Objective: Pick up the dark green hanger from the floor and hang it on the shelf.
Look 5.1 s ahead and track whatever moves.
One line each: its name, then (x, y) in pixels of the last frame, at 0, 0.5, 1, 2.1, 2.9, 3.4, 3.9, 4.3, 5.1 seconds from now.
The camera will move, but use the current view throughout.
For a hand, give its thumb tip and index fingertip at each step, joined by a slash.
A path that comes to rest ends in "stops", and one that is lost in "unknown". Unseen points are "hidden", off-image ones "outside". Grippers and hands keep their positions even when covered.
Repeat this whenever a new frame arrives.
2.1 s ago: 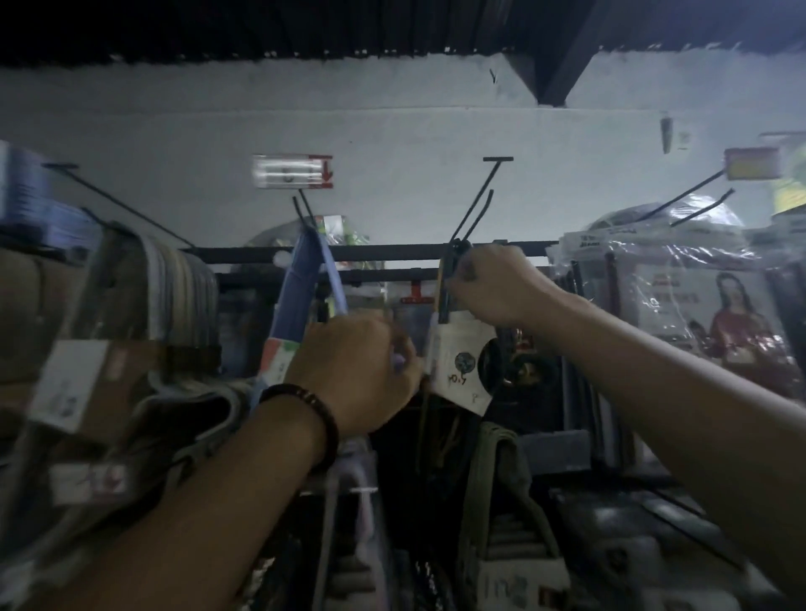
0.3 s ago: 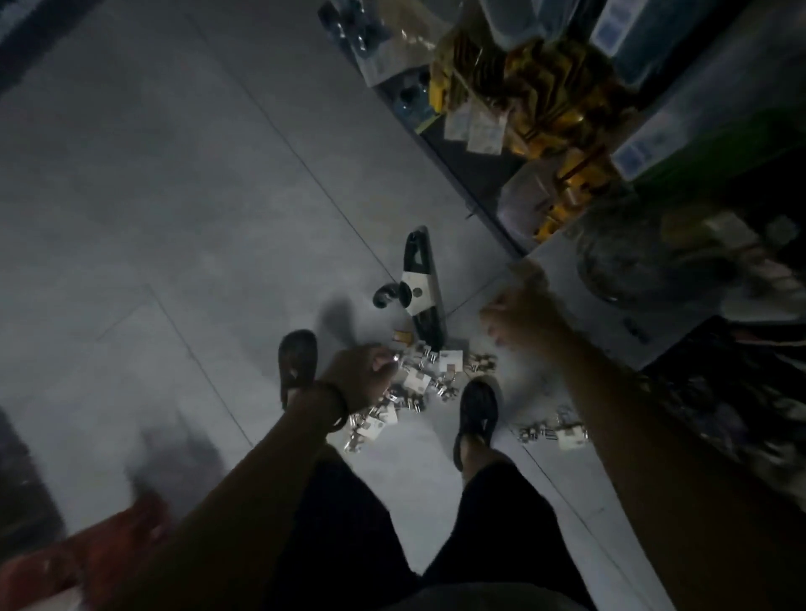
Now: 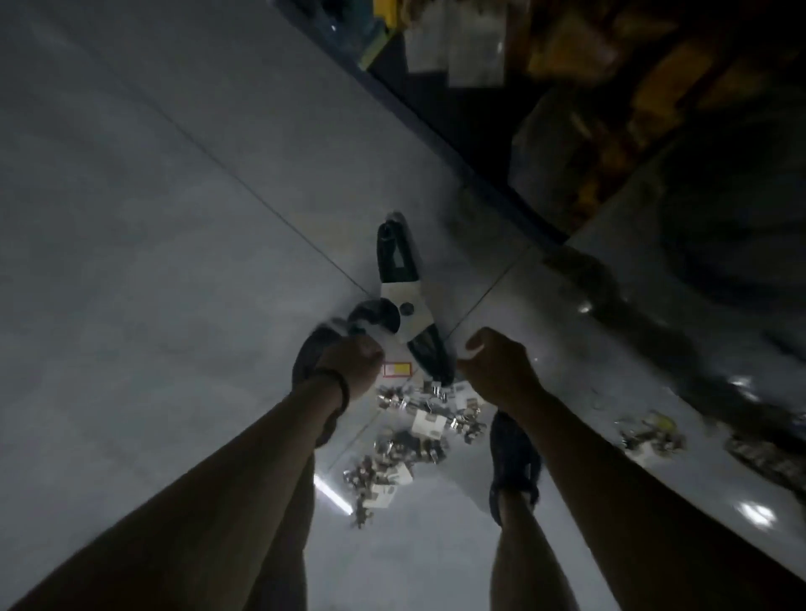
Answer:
dark green hanger pack: (407, 306) (404, 303) (418, 264) hidden hidden hidden hidden hidden hidden
left hand: (375, 354)/(377, 364) (382, 317)/(365, 319) (380, 269)/(384, 269) unknown
right hand: (452, 364)/(466, 350) (405, 349)/(434, 328) (401, 311)/(432, 302) unknown

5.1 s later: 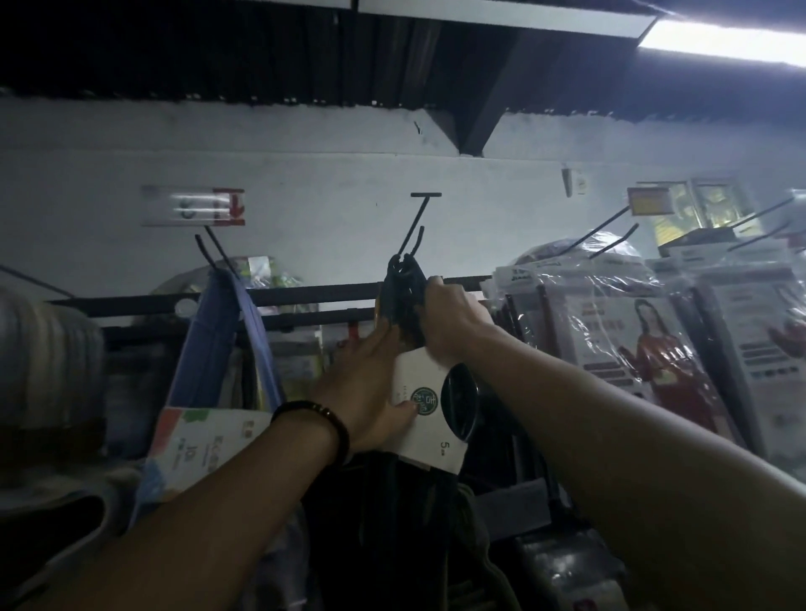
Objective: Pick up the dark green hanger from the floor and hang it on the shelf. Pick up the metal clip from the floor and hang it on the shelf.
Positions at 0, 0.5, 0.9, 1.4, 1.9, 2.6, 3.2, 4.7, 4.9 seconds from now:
dark green hanger pack: (426, 403) (414, 411) (381, 506) hidden hidden hidden hidden hidden hidden
left hand: (419, 403)/(404, 316) (411, 404)/(403, 333) (253, 460)/(250, 481) unknown
right hand: (437, 323)/(438, 299) (414, 337)/(432, 316) (297, 386)/(300, 376) unknown

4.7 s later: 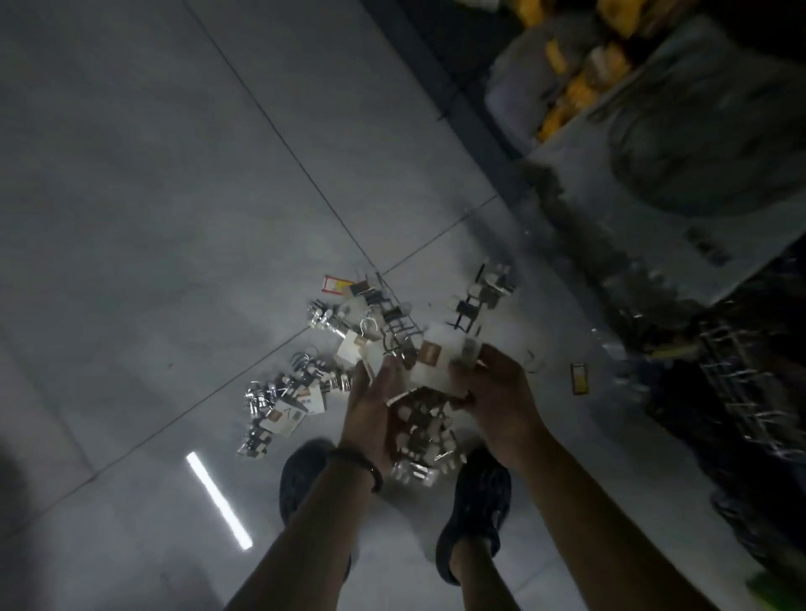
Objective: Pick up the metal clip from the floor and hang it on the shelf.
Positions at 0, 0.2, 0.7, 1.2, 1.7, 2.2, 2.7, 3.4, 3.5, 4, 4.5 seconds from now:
metal clip hanger pack: (401, 365) (440, 358) hidden hidden hidden hidden hidden hidden hidden hidden hidden
metal clip hanger pack: (443, 360) (489, 358) hidden hidden hidden hidden hidden hidden hidden hidden hidden
left hand: (399, 358)/(404, 358) (424, 355)/(467, 392) unknown
right hand: (452, 367)/(446, 357) (499, 366)/(491, 368) unknown

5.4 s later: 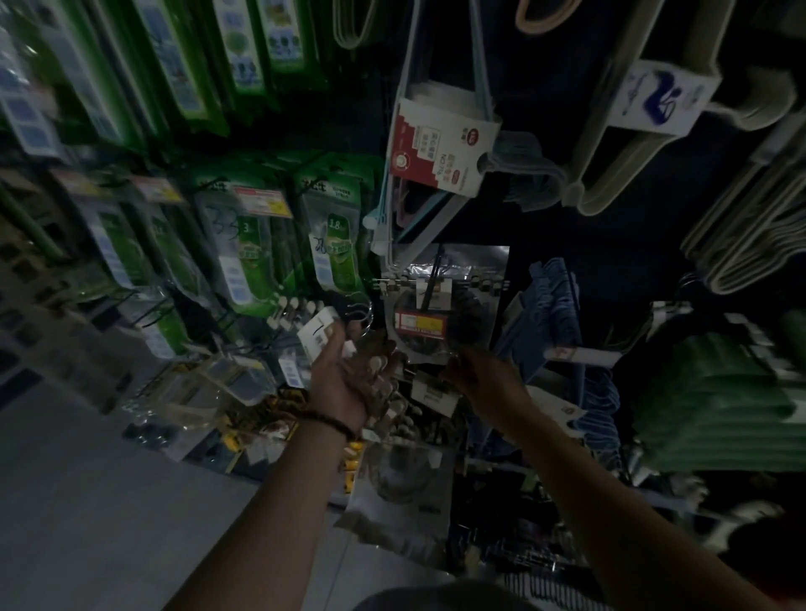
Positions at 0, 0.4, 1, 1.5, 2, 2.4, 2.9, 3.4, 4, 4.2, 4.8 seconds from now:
metal clip hanger pack: (324, 338) (337, 313) (330, 305) (339, 318) (327, 332) (331, 372) (359, 381) (409, 391) (435, 372) (432, 355) (434, 297)
metal clip hanger pack: (435, 394) (434, 353) (431, 330) (436, 294) (435, 289) (430, 292) (430, 292) (430, 292) (430, 292) (430, 292) hidden
red and yellow price tag holder: (421, 324) (429, 311) (432, 301) (428, 312) (420, 322) (420, 322) (420, 322) (420, 322) (423, 322) (426, 307) (427, 309)
left hand: (342, 328)/(367, 327) (364, 300)/(383, 312) (363, 289)/(387, 297) (373, 298)/(394, 302) (350, 318)/(385, 313) (351, 364)/(381, 368) (343, 396)/(358, 397) (379, 433)/(385, 449) (406, 317)/(405, 304) (416, 316)/(417, 293) (416, 299)/(413, 298)
right hand: (443, 370)/(451, 367) (445, 354)/(439, 348) (431, 312)/(442, 316) (441, 288)/(444, 284) (457, 270)/(455, 270) (397, 384)/(395, 400) (398, 379)/(383, 393) (428, 359)/(419, 371) (443, 347)/(443, 339) (442, 338)/(441, 331) (448, 303)/(446, 301)

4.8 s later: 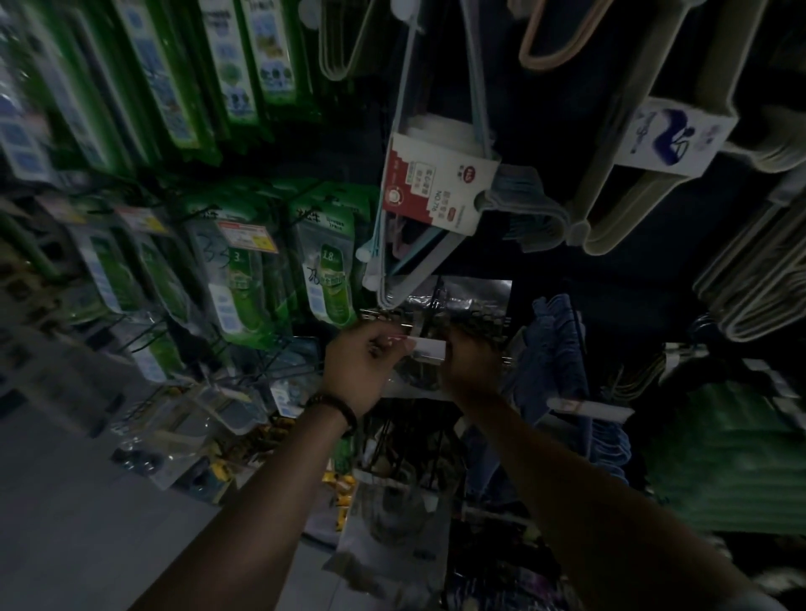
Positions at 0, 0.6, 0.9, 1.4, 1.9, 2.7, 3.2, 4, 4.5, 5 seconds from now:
metal clip hanger pack: hidden hidden hidden outside outside outside outside outside (175, 542) (377, 463)
metal clip hanger pack: hidden hidden hidden outside outside outside outside outside (146, 550) (236, 420)
red and yellow price tag holder: (422, 348) (413, 364) stops
left hand: (408, 342)/(405, 340) (395, 363)/(381, 340) (349, 563)/(349, 561) outside outside outside outside outside (173, 581)/(152, 553) (271, 465)/(273, 460)
right hand: (444, 343)/(442, 340) (455, 326)/(463, 323) (380, 507)/(384, 517) outside outside outside outside outside (214, 561)/(218, 557) (401, 464)/(418, 454)

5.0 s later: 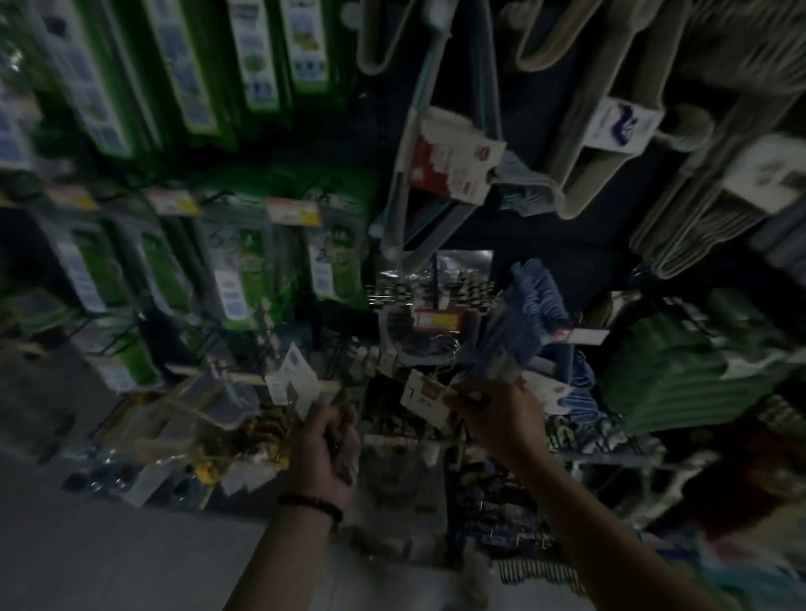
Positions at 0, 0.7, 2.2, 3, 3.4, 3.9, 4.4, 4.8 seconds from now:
metal clip hanger pack: (427, 397) (449, 381) (446, 322) (442, 296) stops
metal clip hanger pack: (297, 378) (382, 311) (378, 288) (355, 337) (365, 362) (413, 351) (424, 366) (465, 395)
red and yellow price tag holder: (437, 321) (440, 307) (448, 303) (443, 314) stops
left hand: (341, 408)/(341, 404) (410, 310)/(414, 308) (414, 308)/(413, 293) (400, 366)/(413, 344) (409, 390)/(419, 360) (405, 346)/(402, 331) (409, 370)/(405, 360) (424, 313)/(420, 321)
right hand: (447, 394)/(455, 387) (462, 378)/(463, 365) (452, 307)/(452, 298) (408, 317)/(411, 311) (410, 335)/(387, 349) (452, 317)/(432, 333) (442, 370)/(442, 344) (471, 385)/(467, 369)

